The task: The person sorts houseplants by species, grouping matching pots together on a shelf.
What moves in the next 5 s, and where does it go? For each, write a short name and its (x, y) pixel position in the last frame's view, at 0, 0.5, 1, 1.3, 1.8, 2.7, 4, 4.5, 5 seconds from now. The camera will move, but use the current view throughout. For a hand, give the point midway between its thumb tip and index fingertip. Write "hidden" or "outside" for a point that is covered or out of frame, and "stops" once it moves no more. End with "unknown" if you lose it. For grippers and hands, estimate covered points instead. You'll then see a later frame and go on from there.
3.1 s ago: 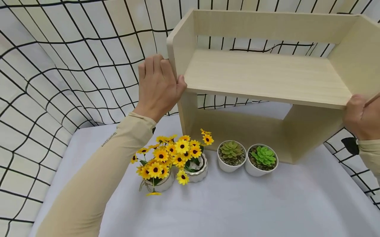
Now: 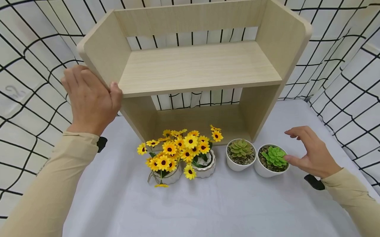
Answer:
bright green succulent in white pot: (272, 161) (272, 161) (272, 161) (273, 160) (273, 161) (278, 153) (279, 113) (267, 86) (244, 48)
right hand: (274, 145) (270, 159) (268, 160) (268, 161) (265, 160) (271, 151) (274, 113) (262, 84) (238, 45)

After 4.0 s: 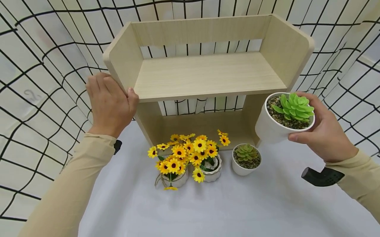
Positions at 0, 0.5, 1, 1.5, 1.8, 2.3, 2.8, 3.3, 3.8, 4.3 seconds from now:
bright green succulent in white pot: (285, 117) (275, 92) (256, 59) (246, 43) (247, 44) (245, 46) (244, 48) stops
right hand: (279, 117) (270, 91) (250, 56) (239, 36) (238, 36) (238, 38) (236, 41) (244, 47) (253, 76) (259, 119)

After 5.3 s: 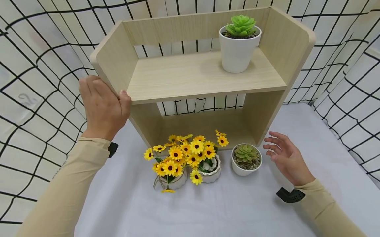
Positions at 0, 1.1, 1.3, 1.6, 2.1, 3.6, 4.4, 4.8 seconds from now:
olive green succulent in white pot: (246, 159) (246, 159) (246, 159) (246, 159) (245, 162) (248, 151) (235, 129) (215, 114)
right hand: (261, 143) (242, 159) (240, 159) (239, 160) (239, 161) (242, 149) (230, 127) (213, 112)

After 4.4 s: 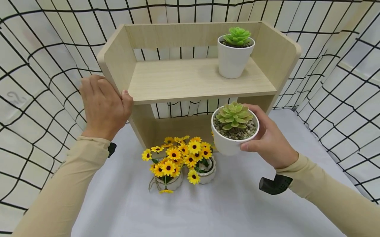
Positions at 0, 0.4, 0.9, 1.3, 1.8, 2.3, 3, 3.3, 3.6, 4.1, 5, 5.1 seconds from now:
olive green succulent in white pot: (234, 128) (217, 114) (201, 98) (190, 87) (180, 67) (175, 55) stops
right hand: (229, 127) (214, 112) (199, 94) (190, 82) (181, 63) (173, 51) (169, 49) (172, 49) (172, 48) (176, 58) (209, 112) (211, 116)

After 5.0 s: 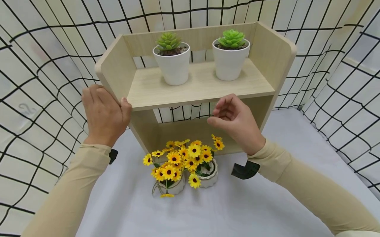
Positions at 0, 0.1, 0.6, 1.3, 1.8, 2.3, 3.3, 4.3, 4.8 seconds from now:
right hand: (206, 115) (208, 119) (224, 137) (218, 155) (210, 161) (205, 163) (202, 167) stops

